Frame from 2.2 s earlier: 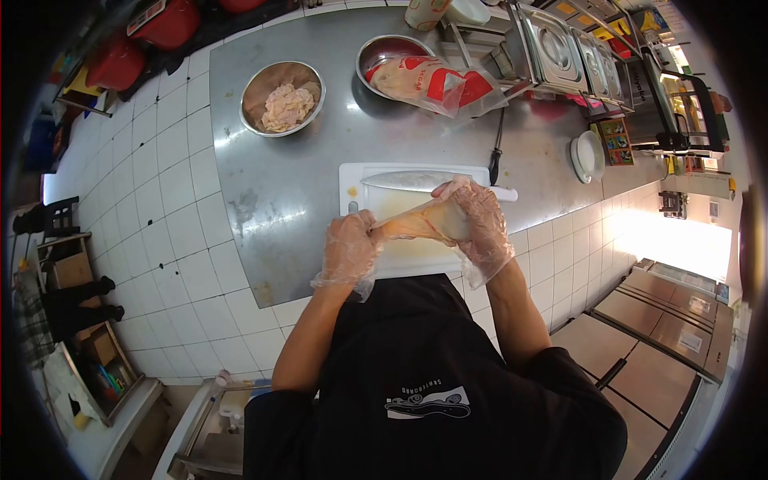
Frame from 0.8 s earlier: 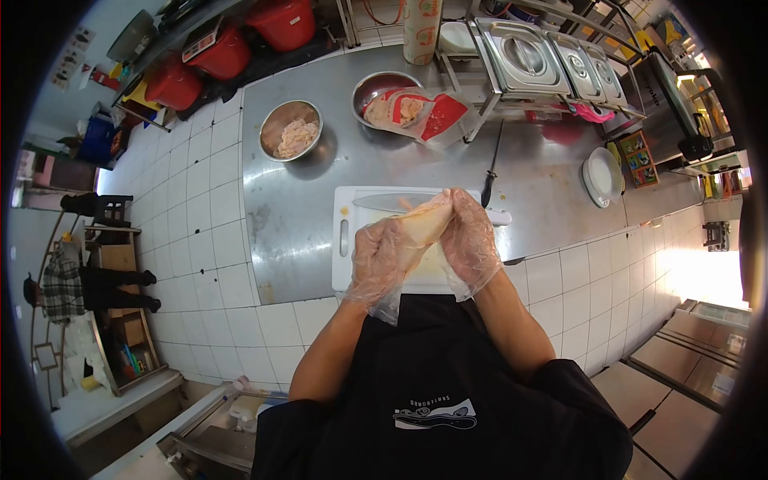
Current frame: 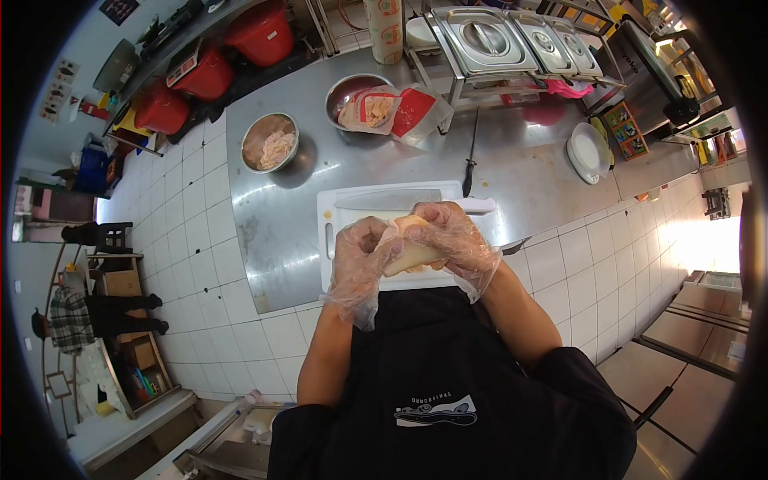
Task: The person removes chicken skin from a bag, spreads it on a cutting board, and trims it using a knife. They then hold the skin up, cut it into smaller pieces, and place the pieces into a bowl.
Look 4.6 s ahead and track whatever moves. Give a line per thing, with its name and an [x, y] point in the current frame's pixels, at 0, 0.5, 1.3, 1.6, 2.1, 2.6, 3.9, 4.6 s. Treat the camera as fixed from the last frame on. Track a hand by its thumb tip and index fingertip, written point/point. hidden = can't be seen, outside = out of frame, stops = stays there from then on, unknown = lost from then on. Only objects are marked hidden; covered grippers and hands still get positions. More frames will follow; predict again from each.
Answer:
large sheet of chicken skin: [409, 247] [386, 257] [303, 196] [293, 173] [311, 179] [374, 170] [312, 173] [358, 209]
left hand: [402, 234]/[394, 235] [371, 265]/[356, 211] [215, 229]/[250, 206] [205, 265]/[239, 237] [215, 274]/[244, 239] [257, 243]/[286, 205] [234, 171]/[266, 134] [335, 204]/[336, 209]
right hand: [411, 225]/[412, 237] [429, 224]/[396, 245] [468, 129]/[353, 112] [427, 87]/[318, 59] [452, 89]/[380, 72] [507, 108]/[430, 59] [408, 112]/[392, 130] [382, 211]/[387, 216]

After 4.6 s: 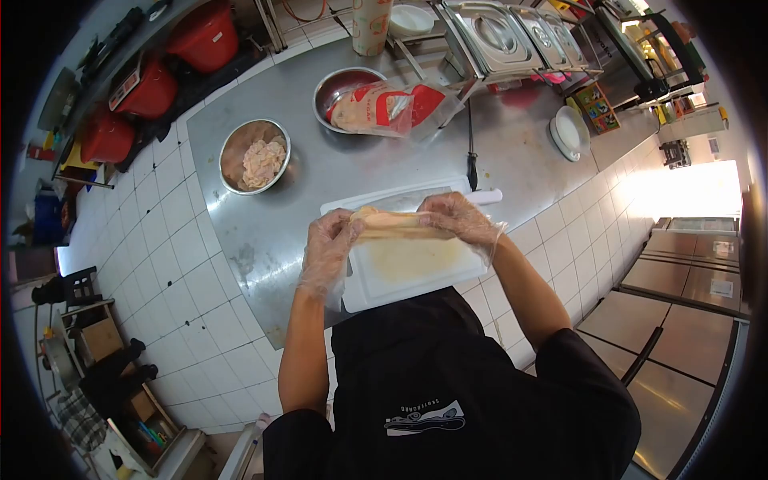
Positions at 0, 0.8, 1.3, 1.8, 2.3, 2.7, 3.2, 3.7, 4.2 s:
large sheet of chicken skin: [391, 223] [409, 252] [407, 237] [406, 238] [414, 242] [358, 303] [293, 379] [342, 291] [415, 246]
left hand: [367, 222]/[364, 226] [393, 291]/[398, 290] [429, 255]/[430, 245] [436, 249]/[430, 244] [423, 228]/[414, 229] [368, 285]/[366, 285] [296, 377]/[296, 368] [346, 288]/[353, 281] [421, 264]/[414, 269]
right hand: [418, 222]/[420, 226] [454, 266]/[448, 265] [450, 251]/[441, 249] [456, 234]/[455, 232] [436, 251]/[400, 218] [462, 250]/[367, 228] [334, 350]/[304, 325] [367, 307]/[357, 291] [411, 255]/[404, 248]

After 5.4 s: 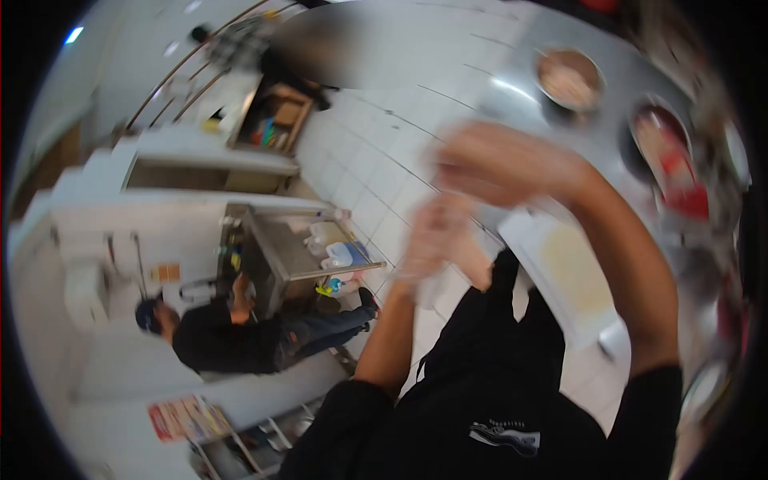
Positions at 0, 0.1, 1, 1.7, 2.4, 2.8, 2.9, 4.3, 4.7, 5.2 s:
large sheet of chicken skin: [466, 250] [425, 242] [297, 348] [287, 336] [311, 319] [291, 316] [291, 316] [291, 306] [307, 295] [410, 287]
left hand: [464, 217]/[462, 209] [391, 222]/[373, 195] [320, 349]/[326, 341] [293, 349]/[303, 344] [295, 317]/[307, 311] [299, 317]/[306, 305] [300, 316]/[306, 304] [292, 308]/[304, 304] [309, 300]/[322, 301] [400, 294]/[403, 294]
right hand: [451, 190]/[453, 183] [349, 179]/[360, 175] [279, 347]/[279, 334] [281, 317]/[281, 307] [323, 292]/[326, 290] [291, 324]/[294, 312] [291, 329]/[293, 317] [297, 316]/[297, 296] [315, 284]/[314, 281] [442, 258]/[440, 255]

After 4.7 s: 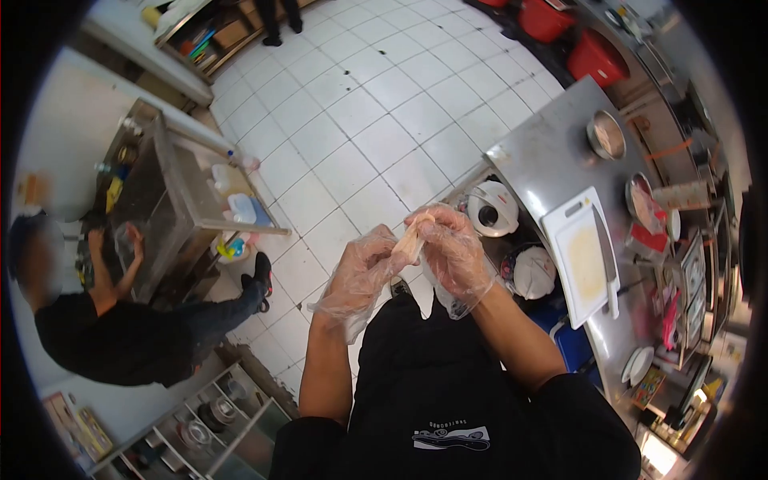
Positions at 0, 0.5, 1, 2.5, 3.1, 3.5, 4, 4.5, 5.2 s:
large sheet of chicken skin: [409, 244] [571, 249] [588, 273] [596, 254] [613, 263] [613, 263] [613, 263] [613, 263] [594, 244]
white-handled chef's knife: [607, 259] [607, 259] [607, 259] [608, 269] [586, 274] [584, 267] [585, 265] [579, 273] [593, 258]
left hand: [410, 254]/[414, 260] [552, 256]/[542, 258] [590, 256]/[590, 253] [590, 266]/[599, 264] [643, 263]/[646, 261] [616, 270]/[628, 264] [618, 271]/[631, 267] [613, 278]/[626, 270] [587, 270]/[599, 266]
right hand: [423, 227]/[412, 222] [597, 227]/[591, 225] [590, 296]/[589, 293] [614, 292]/[617, 283] [582, 296]/[586, 297] [581, 291]/[584, 289] [581, 287]/[584, 286] [577, 292]/[580, 289] [585, 276]/[597, 276]

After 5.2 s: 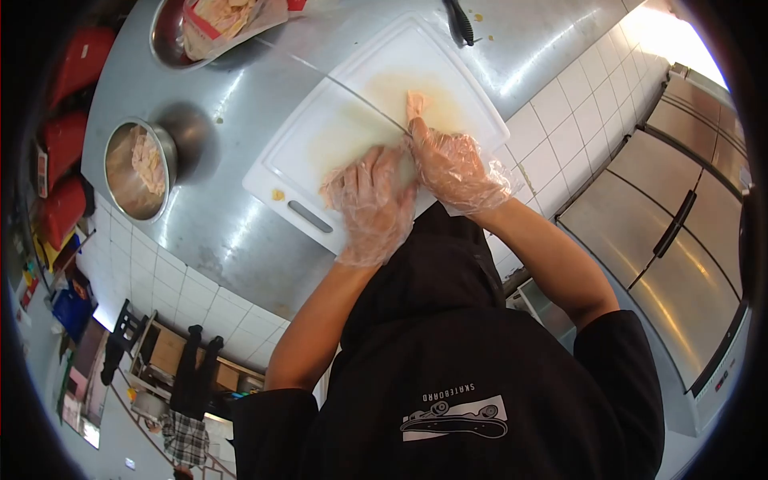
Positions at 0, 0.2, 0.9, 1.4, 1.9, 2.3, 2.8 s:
large sheet of chicken skin: [358, 194] [350, 192] [359, 194] [359, 194] [359, 194] [370, 198] [380, 211]
white-handled chef's knife: [374, 110] [375, 99] [491, 108] [490, 117] [408, 71] [406, 65] [406, 65]
small strip of chicken skin: [415, 106] [415, 106] [411, 103] [204, 172] hidden hidden hidden
left hand: [409, 183]/[399, 153] [400, 156]/[390, 141] [418, 121]/[414, 101] [212, 167]/[209, 165] [286, 200]/[261, 175] [339, 188]/[335, 176] [359, 207]/[358, 201]
right hand: [416, 151]/[416, 112] [414, 142]/[420, 129] [505, 172]/[507, 163] [508, 169]/[510, 160] [471, 102]/[472, 79] [406, 130]/[402, 103] [387, 203]/[392, 191]

